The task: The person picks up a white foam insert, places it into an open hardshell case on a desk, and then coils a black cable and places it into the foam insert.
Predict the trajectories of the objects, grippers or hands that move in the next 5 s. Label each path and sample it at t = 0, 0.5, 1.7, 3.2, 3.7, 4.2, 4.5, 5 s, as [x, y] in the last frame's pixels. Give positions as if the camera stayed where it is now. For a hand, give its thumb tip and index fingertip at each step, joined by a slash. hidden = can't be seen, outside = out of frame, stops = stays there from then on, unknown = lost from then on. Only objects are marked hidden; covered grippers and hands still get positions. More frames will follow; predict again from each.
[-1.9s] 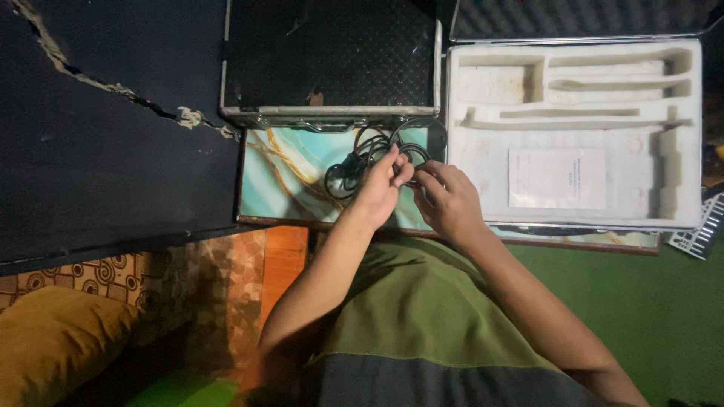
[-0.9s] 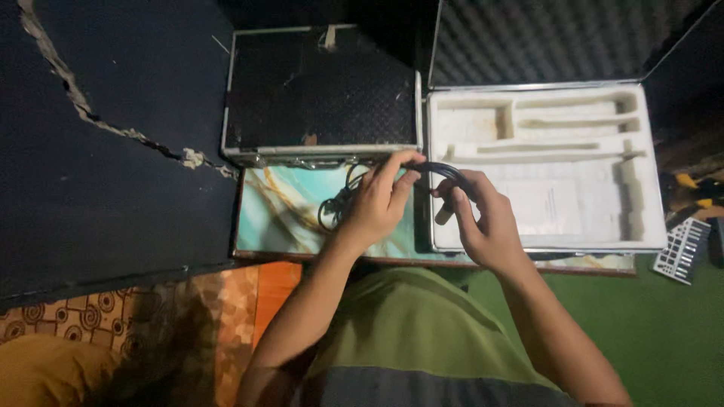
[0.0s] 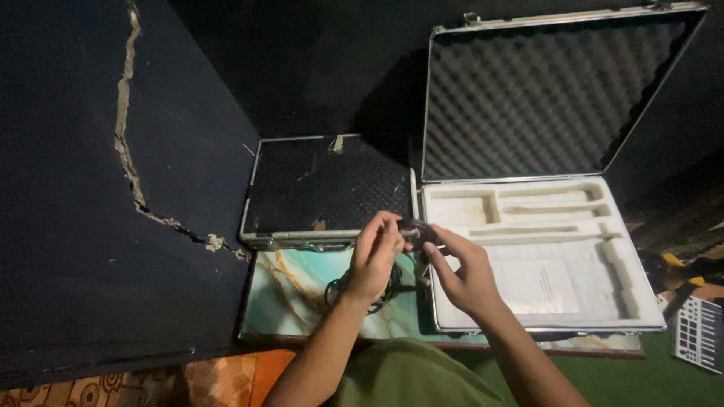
coiled black cable with metal plug: [414, 232] [415, 216] [397, 223] [383, 263] [376, 233] [378, 228] [385, 225] [366, 205]
left hand: [393, 224]/[403, 227] [391, 208]/[400, 210] [404, 249]/[401, 230] [381, 232]/[386, 250] [352, 223]/[359, 245] [355, 221]/[362, 244] [362, 219]/[370, 242] [331, 203]/[350, 222]
right hand: [429, 247]/[427, 224] [428, 230]/[424, 207] [409, 242]/[407, 231] [393, 245]/[387, 208] [388, 239]/[381, 234] [393, 234]/[390, 224] [399, 230]/[394, 229] [378, 251]/[392, 235]

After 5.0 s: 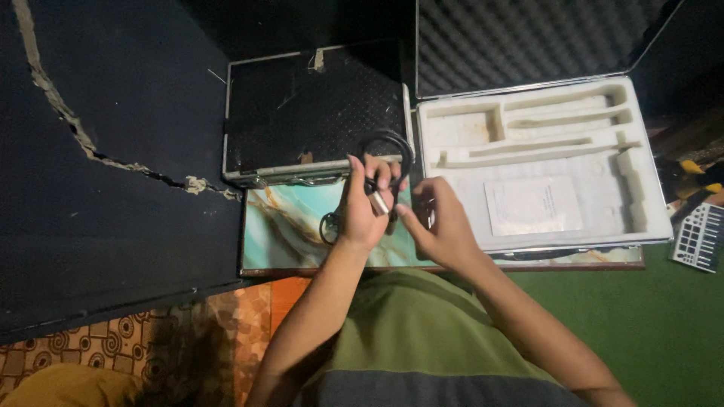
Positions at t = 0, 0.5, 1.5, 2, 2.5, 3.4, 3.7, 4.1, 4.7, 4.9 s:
coiled black cable with metal plug: [387, 156] [379, 150] [427, 182] [438, 191] [449, 193] [450, 185] [426, 157] [427, 166] [443, 173] [447, 175]
left hand: [348, 157]/[370, 176] [344, 153]/[368, 173] [401, 175]/[412, 203] [407, 177]/[417, 203] [418, 180]/[429, 206] [434, 197]/[450, 206] [403, 171]/[424, 181] [401, 171]/[422, 187] [416, 172]/[431, 192] [423, 180]/[437, 200]
right hand: [402, 207]/[418, 188] [393, 213]/[396, 194] [441, 200]/[432, 193] [454, 194]/[454, 193] [461, 197]/[462, 198] [465, 181]/[463, 175] [426, 228]/[459, 147] [429, 224]/[443, 158] [466, 189]/[466, 187] [470, 188]/[469, 185]

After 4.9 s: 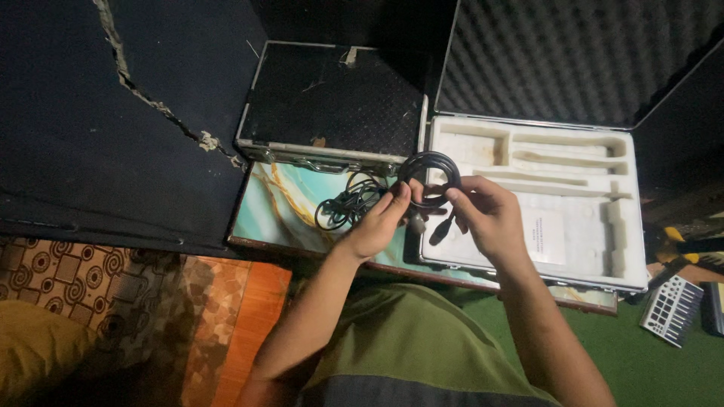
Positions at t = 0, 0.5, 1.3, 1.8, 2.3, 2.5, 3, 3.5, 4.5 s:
coiled black cable with metal plug: [429, 180] [439, 188] [442, 188] [432, 174] [437, 180] [432, 184] [415, 191] [396, 197] [382, 196]
left hand: [406, 184]/[418, 204] [413, 191]/[432, 209] [419, 192]/[434, 206] [408, 180]/[428, 195] [416, 187]/[437, 188] [420, 192]/[433, 193] [413, 198]/[405, 189] [365, 189]/[383, 199] [384, 234]/[372, 201]
right hand: [450, 194]/[449, 191] [459, 196]/[456, 190] [463, 194]/[461, 186] [433, 216]/[430, 189] [434, 202]/[431, 184] [430, 201]/[427, 186] [418, 199]/[415, 178] [401, 204]/[392, 188] [398, 205]/[390, 206]

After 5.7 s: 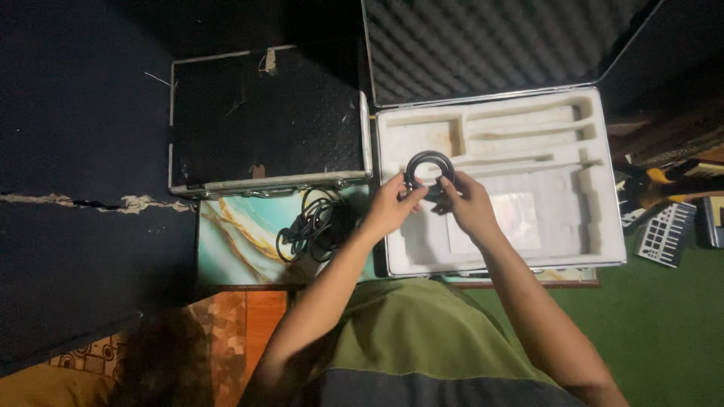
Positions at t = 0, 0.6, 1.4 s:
coiled black cable with metal plug: [430, 176] [420, 126] [412, 123]
left hand: [424, 192]/[420, 186] [424, 141]/[412, 145] [418, 135]/[394, 124]
right hand: [442, 180]/[438, 181] [429, 130]/[434, 131] [434, 135]/[429, 120]

